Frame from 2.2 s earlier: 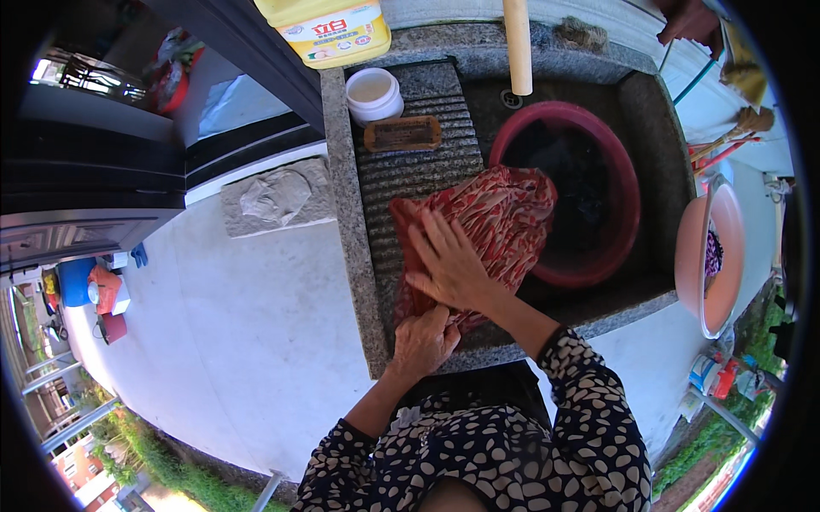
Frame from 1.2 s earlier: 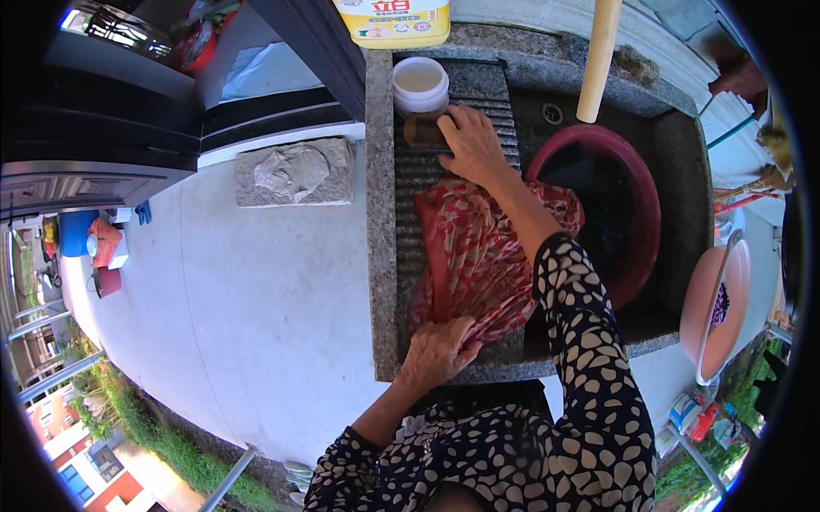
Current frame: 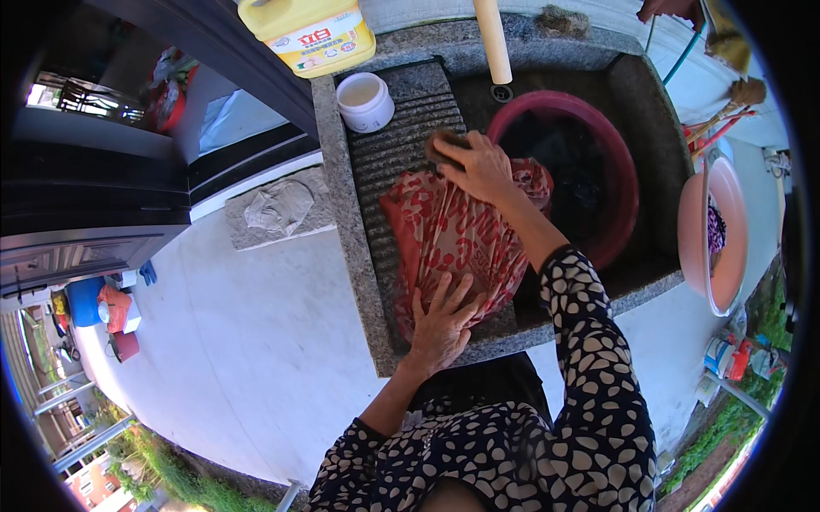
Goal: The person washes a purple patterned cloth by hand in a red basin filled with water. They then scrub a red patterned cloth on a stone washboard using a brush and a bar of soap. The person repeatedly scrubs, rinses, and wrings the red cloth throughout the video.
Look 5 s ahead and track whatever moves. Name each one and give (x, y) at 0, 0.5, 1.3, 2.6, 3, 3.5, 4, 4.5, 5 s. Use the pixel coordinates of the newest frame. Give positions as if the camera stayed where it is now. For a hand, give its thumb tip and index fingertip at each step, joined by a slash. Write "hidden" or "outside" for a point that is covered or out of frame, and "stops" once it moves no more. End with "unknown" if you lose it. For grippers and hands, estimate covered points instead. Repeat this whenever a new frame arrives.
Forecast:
wooden scrub brush: (455, 151) (455, 172) (458, 211) (435, 179) (438, 252) (437, 297) (435, 267) (431, 216) (455, 171)
left hand: (463, 327)/(482, 298) (463, 330)/(482, 302) (466, 330)/(482, 305) (469, 333)/(489, 304) (471, 340)/(478, 325) (469, 344)/(476, 330) (467, 339)/(473, 327) (459, 326)/(457, 316) (458, 325)/(458, 321)
right hand: (442, 179)/(436, 152) (448, 198)/(437, 168) (452, 236)/(437, 206) (428, 202)/(418, 176) (436, 274)/(421, 256) (439, 308)/(421, 291) (431, 284)/(415, 262) (428, 245)/(417, 221) (445, 195)/(440, 170)

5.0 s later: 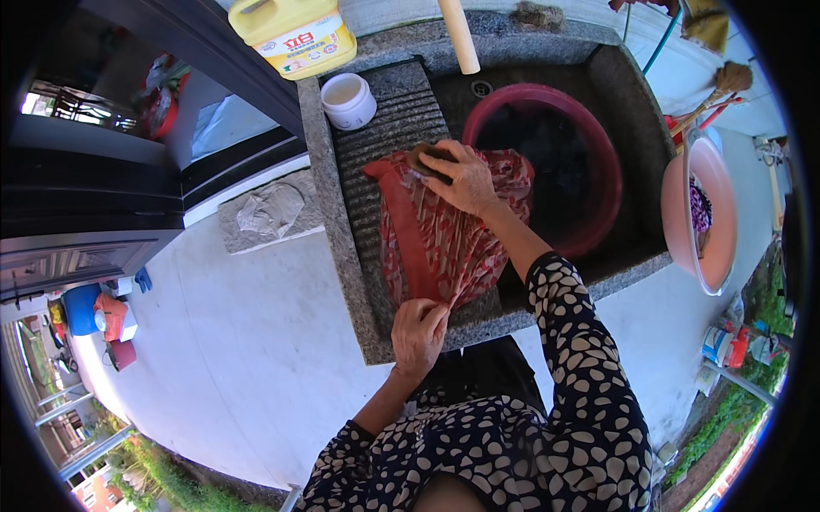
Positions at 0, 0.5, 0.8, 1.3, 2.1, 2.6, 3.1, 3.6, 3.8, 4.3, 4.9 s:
red patterned cloth: (448, 230) (447, 237) (438, 218) (445, 209) (443, 208) (446, 215) (445, 229) (446, 234) (447, 220) (444, 235) (439, 239)
wooden scrub brush: (436, 163) (424, 184) (420, 277) (411, 226) (444, 254) (429, 260) (414, 209) (413, 168) (423, 271) (485, 178) (530, 167)
left hand: (444, 312)/(444, 307) (448, 317)/(448, 309) (446, 315)/(444, 308) (442, 318)/(427, 313) (438, 294)/(431, 283) (427, 314)/(423, 304) (433, 312)/(433, 302) (436, 309)/(432, 311) (432, 311)/(425, 316) (413, 279)/(388, 259) (358, 229)/(356, 225)
right hand: (428, 186)/(422, 162) (418, 208)/(411, 184) (422, 290)/(406, 268) (414, 254)/(400, 228) (447, 268)/(433, 244) (430, 267)/(419, 243) (416, 237)/(407, 211) (406, 196)/(401, 169) (424, 279)/(409, 255) (480, 168)/(478, 154) (548, 153)/(526, 147)

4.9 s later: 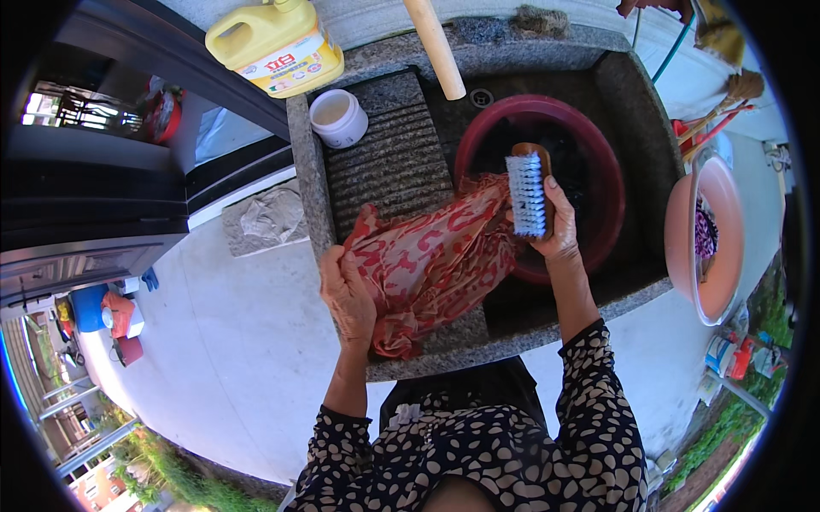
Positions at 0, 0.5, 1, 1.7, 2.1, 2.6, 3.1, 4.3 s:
red patterned cloth: (429, 266) (420, 250) (438, 264) (420, 245) (430, 255) (434, 266) (431, 266) (428, 262)
wooden scrub brush: (529, 191) (616, 184) (537, 242) (420, 279) (432, 192) (409, 195) (391, 195) (431, 196)
left hand: (349, 254)/(347, 249) (277, 258)/(277, 257) (395, 322)/(390, 306) (420, 323)/(422, 318) (426, 323)/(428, 320) (445, 337)/(443, 334) (441, 335)/(443, 331) (412, 331)/(403, 324)
right hand: (549, 177)/(527, 169) (644, 178)/(607, 142) (529, 233)/(534, 207) (433, 272)/(424, 243) (426, 209)/(423, 181) (410, 211)/(405, 186) (394, 208)/(391, 180) (427, 191)/(429, 170)

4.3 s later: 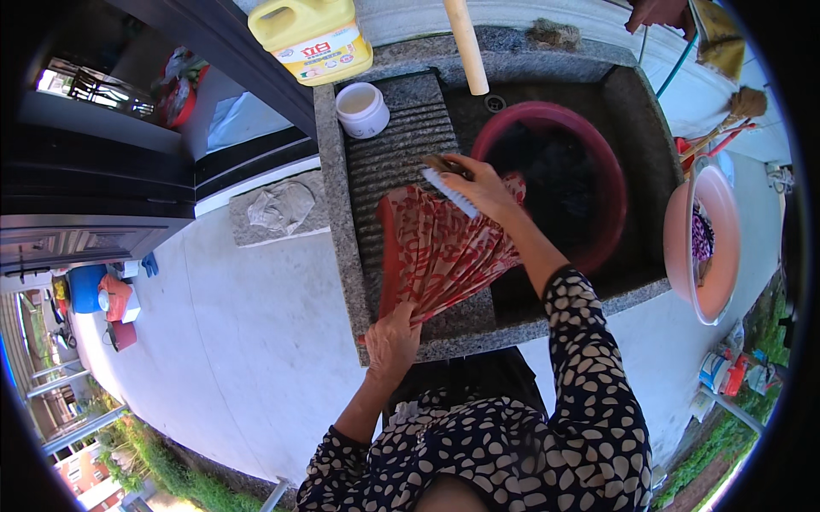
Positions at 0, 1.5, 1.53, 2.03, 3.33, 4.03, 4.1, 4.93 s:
red patterned cloth: (442, 250) (452, 254) (453, 254) (468, 265) (454, 247) (464, 240) (463, 241) (448, 242)
wooden scrub brush: (451, 183) (422, 142) stops
left hand: (423, 317)/(415, 309) (426, 301)/(413, 298) (429, 303)/(418, 298) (453, 317)/(439, 328) (406, 217)/(413, 187) (382, 205)/(378, 188) (384, 202)/(377, 185) (447, 328)/(445, 313)
right hand: (445, 182)/(446, 165) (406, 210)/(397, 186) (405, 222)/(395, 199) (424, 245)/(428, 233) (473, 178)/(465, 158) (574, 253)/(569, 242) (551, 239)/(547, 222) (432, 179)/(429, 160)

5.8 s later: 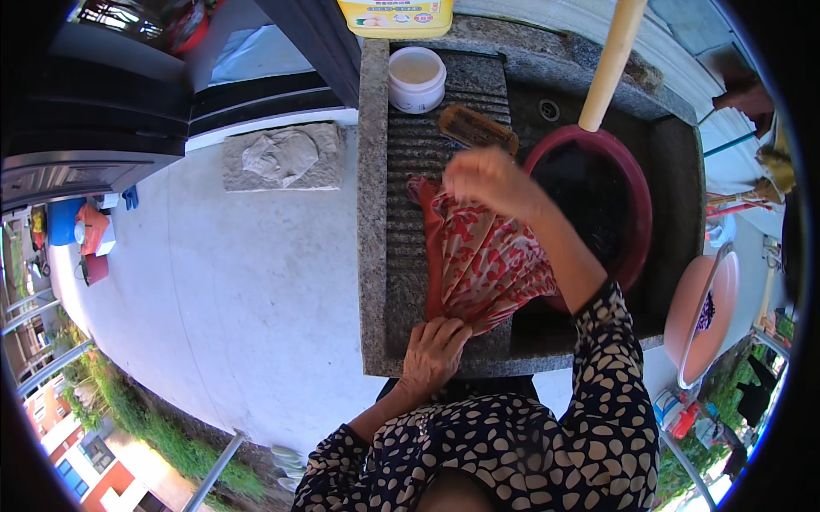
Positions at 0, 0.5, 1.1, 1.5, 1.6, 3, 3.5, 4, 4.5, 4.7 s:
wooden scrub brush: (478, 132) (478, 132) (482, 134) (466, 128) (451, 244) (450, 171) (440, 180) (441, 182) (444, 192) (457, 188)
right hand: (446, 185)/(445, 189) (468, 259)/(472, 225) (477, 198)/(487, 171) (455, 159)/(449, 122) (444, 283)/(424, 259) (442, 194)/(437, 173) (427, 203)/(424, 179) (426, 208)/(421, 186) (431, 215)/(427, 189) (443, 195)/(443, 165)

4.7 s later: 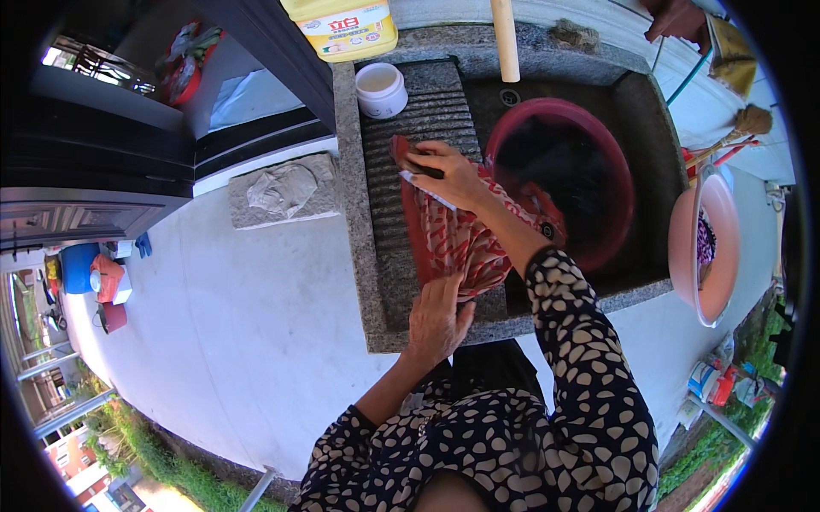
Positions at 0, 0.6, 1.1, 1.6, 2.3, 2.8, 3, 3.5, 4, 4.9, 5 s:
wooden scrub brush: (429, 177) (458, 155) (439, 147) (443, 151) (440, 188) (419, 177) (438, 268) (439, 257) (421, 197) (525, 233) (523, 233)
left hand: (458, 297)/(464, 283) (465, 307)/(464, 303) (474, 317)/(464, 310) (477, 315)/(466, 315) (488, 312)/(469, 315) (488, 312)/(467, 318) (482, 311)/(461, 317) (480, 310)/(461, 317) (485, 312)/(464, 319) (417, 228)/(396, 220) (414, 224)/(397, 223)
right hand: (415, 181)/(411, 157) (449, 173)/(446, 149) (430, 161)/(428, 141) (430, 167)/(427, 146) (434, 204)/(424, 178) (411, 195)/(403, 172) (433, 274)/(417, 254) (437, 269)/(421, 247) (418, 220)/(405, 196) (517, 215)/(508, 205) (515, 220)/(509, 205)

